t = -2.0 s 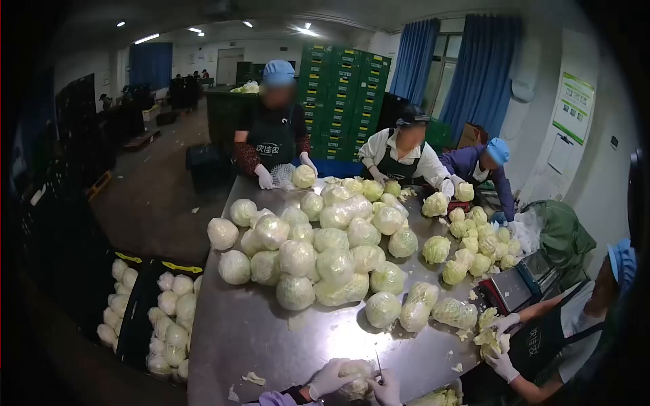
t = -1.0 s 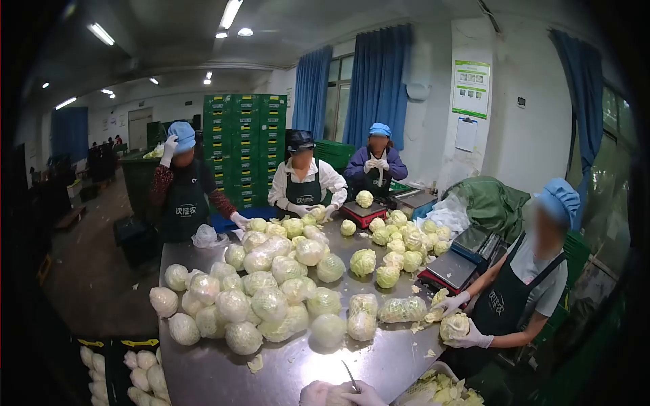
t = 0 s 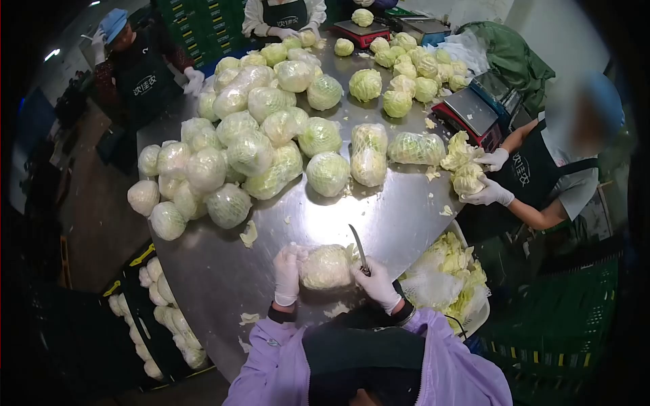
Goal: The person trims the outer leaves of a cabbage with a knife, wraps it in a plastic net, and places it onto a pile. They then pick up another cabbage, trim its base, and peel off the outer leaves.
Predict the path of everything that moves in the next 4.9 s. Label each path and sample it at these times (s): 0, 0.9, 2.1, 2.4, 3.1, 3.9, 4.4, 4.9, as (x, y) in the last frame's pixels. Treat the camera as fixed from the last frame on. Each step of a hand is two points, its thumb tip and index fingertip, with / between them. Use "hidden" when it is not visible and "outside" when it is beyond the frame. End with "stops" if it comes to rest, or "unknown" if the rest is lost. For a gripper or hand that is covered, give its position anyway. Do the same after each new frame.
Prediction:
curved knife: (360, 251) (397, 225) (355, 261) (361, 254) (502, 205) (408, 234) (382, 241) (335, 241)
pale green cabbage: (326, 267) (338, 269) (333, 288) (336, 290) (320, 296) (343, 280) (348, 285) (330, 295)
clear plastic wrap: (324, 267) (336, 268) (337, 278) (345, 277) (399, 259) (485, 298) (478, 306) (478, 306)
white foam net sleeve: (326, 267) (338, 269) (346, 280) (348, 282) (346, 282) (344, 282) (359, 278) (331, 286)
left hand: (293, 246)/(305, 249) (317, 266)/(317, 260) (337, 275)/(334, 274) (331, 275)/(334, 278) (324, 291)/(319, 268) (336, 289)/(323, 259) (348, 292)/(343, 257) (321, 288)/(319, 274)
right hand: (347, 276)/(354, 265) (378, 241)/(377, 244) (345, 287)/(345, 272) (354, 271)/(353, 269) (490, 224)/(470, 237) (454, 289)/(463, 273) (374, 255)/(376, 255) (332, 261)/(331, 260)

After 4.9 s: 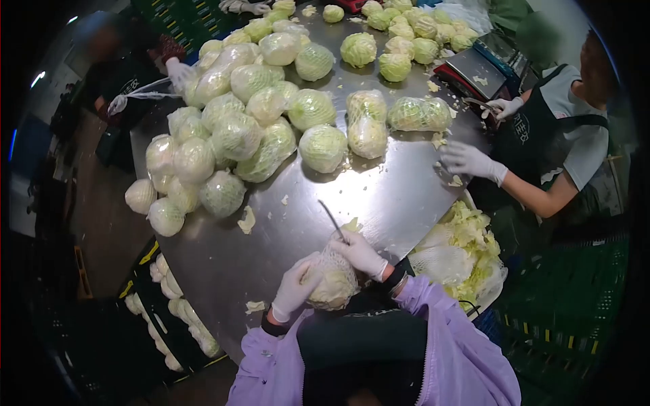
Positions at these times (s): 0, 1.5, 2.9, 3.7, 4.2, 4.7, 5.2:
curved knife: (333, 223) hidden (370, 246) (370, 252) (369, 249) (376, 248) (385, 247)
pale green cabbage: (330, 282) (305, 272) (334, 274) (340, 273) (348, 272) (356, 272) (332, 257)
white foam net sleeve: (336, 266) (433, 256) stops
left hand: (320, 275)/(317, 260) (291, 271)/(285, 251) (333, 301)/(308, 258) (344, 298)/(316, 254) (350, 299)/(326, 260) (353, 294)/(344, 238) (299, 246)/(332, 237)
right hand: (331, 245)/(331, 243) (431, 266)/(435, 255) (372, 270)/(370, 260) (371, 275)/(367, 263) (381, 252)/(364, 255) (392, 241)/(368, 256) (380, 258)/(370, 258)

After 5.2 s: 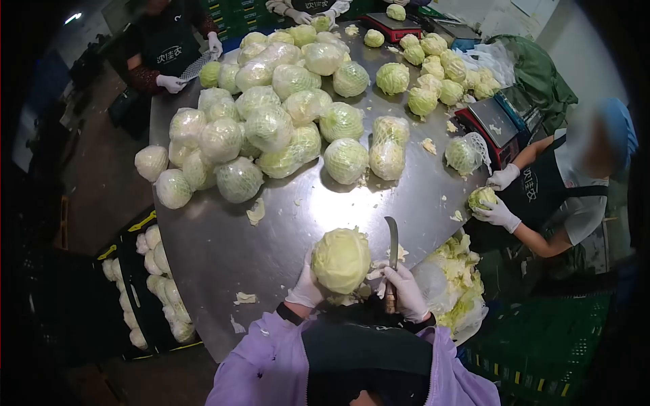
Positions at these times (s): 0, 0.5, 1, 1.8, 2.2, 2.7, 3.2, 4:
curved knife: (392, 259) (365, 252) (353, 251) (360, 242) (346, 257) (357, 254) (373, 248) (323, 267)
pale green cabbage: (341, 260) (336, 256) (345, 264) (335, 277) (334, 272) (334, 271) (310, 277) (306, 274)
left hand: (312, 243)/(344, 242) (336, 273)/(310, 240) (354, 281)/(333, 244) (336, 299)/(312, 265) (345, 294)/(316, 263) (343, 292)/(314, 260) (301, 302)/(282, 264) (311, 284)/(284, 258)
right hand: (387, 268)/(376, 267) (363, 270)/(357, 259) (360, 263)/(363, 244) (360, 248)/(367, 234) (348, 273)/(358, 252) (354, 271)/(358, 249) (362, 270)/(362, 255) (324, 274)/(325, 262)

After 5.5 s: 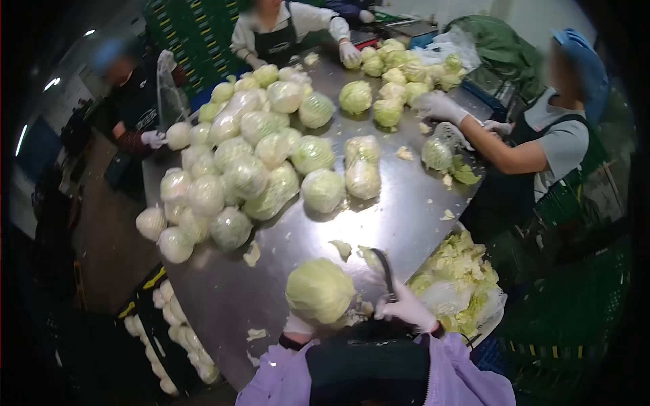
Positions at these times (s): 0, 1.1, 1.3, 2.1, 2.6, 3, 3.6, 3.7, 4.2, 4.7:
curved knife: (387, 276) (373, 212) (369, 161) (335, 237) (362, 253) (345, 289) (351, 279) (351, 282) (346, 272) (350, 270)
pale green cabbage: (320, 291) (437, 128) stops
pale green cabbage: (323, 191) (323, 191) (323, 191) (312, 257) (327, 290) (330, 284) (332, 279) (335, 280) (332, 275) (334, 273)
white foam net with plastic film: (323, 191) (323, 191) (323, 191) (312, 257) (327, 290) (330, 284) (332, 279) (335, 280) (332, 275) (334, 273)
left hand: (331, 293)/(333, 272) (396, 306)/(398, 288) (358, 263)/(356, 252) (311, 264)/(292, 249) (339, 311)/(314, 276) (344, 299)/(312, 269) (340, 293)/(312, 264) (344, 297)/(314, 266) (339, 287)/(311, 260) (342, 283)/(313, 259)
right hand: (377, 310)/(379, 269) (363, 215)/(359, 213) (359, 180)/(366, 165) (328, 243)/(326, 243) (359, 267)/(357, 254) (362, 309)/(361, 292) (365, 295)/(367, 291) (366, 299)/(369, 296) (366, 291)/(366, 285) (371, 290)/(371, 282)

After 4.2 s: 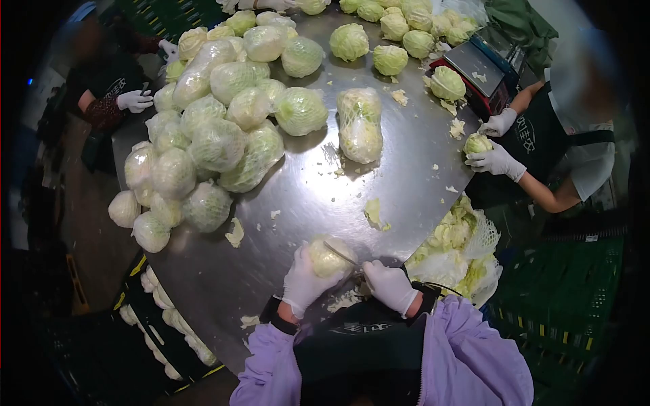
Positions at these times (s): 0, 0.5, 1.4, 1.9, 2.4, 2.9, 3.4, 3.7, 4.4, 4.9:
curved knife: (345, 257) (349, 252) (359, 252) (364, 255) (339, 229) (330, 255) (384, 250) (428, 225) (380, 270) (454, 236)
pale green cabbage: (329, 258) (331, 255) (341, 258) (334, 270) (329, 273) (330, 298) (349, 325) (350, 315) (332, 287) (352, 331)
white foam net with plastic film: (329, 258) (331, 255) (347, 260) (340, 273) (333, 276) (333, 308) (365, 345) (392, 326) (373, 310) (404, 303)
left hand: (338, 274)/(303, 243) (342, 270)/(306, 241) (345, 267)/(316, 232) (328, 288)/(308, 248) (325, 297)/(304, 252) (336, 299)/(321, 269) (329, 320)/(348, 275) (318, 310)/(343, 277) (304, 281)/(330, 261) (320, 278)/(371, 279)
right hand: (369, 278)/(369, 272) (374, 275)/(374, 267) (369, 268)/(370, 264) (378, 271)/(378, 268) (336, 265)/(343, 245) (336, 294)/(328, 279) (389, 303)/(372, 297) (422, 265)/(410, 261) (372, 304)/(372, 292) (427, 250)/(426, 254)

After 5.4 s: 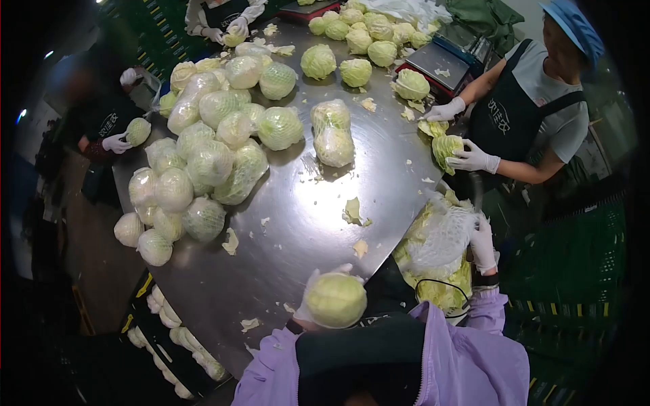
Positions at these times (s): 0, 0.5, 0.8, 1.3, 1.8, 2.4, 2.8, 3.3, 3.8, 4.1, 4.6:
curved knife: (477, 198) (351, 268) (372, 242) (346, 235) (349, 223) (351, 212) (352, 236) (363, 232) (379, 247) (313, 246) (340, 264)
pale green cabbage: (336, 299) (286, 275) (314, 266) (323, 252) (329, 250) (331, 264) (321, 256) (301, 245) (304, 250) (306, 252) (290, 248)
white foam net with plastic film: (445, 235) (444, 257) stops
left hand: (315, 269)/(350, 268) (261, 271)/(276, 257) (283, 262)/(304, 254) (324, 256)/(307, 239) (336, 249)/(313, 234) (331, 271)/(316, 246) (313, 259)/(302, 242) (297, 246)/(286, 230) (271, 251)/(301, 237) (272, 251)/(303, 238) (260, 254)/(289, 238)
right hand: (469, 223)/(465, 218) (346, 277)/(339, 278) (365, 256)/(359, 245) (355, 249)/(349, 241) (343, 247)/(344, 228) (353, 226)/(356, 211) (346, 260)/(346, 247) (360, 253)/(356, 246) (360, 258)/(362, 225) (337, 262)/(318, 229) (357, 270)/(354, 261)

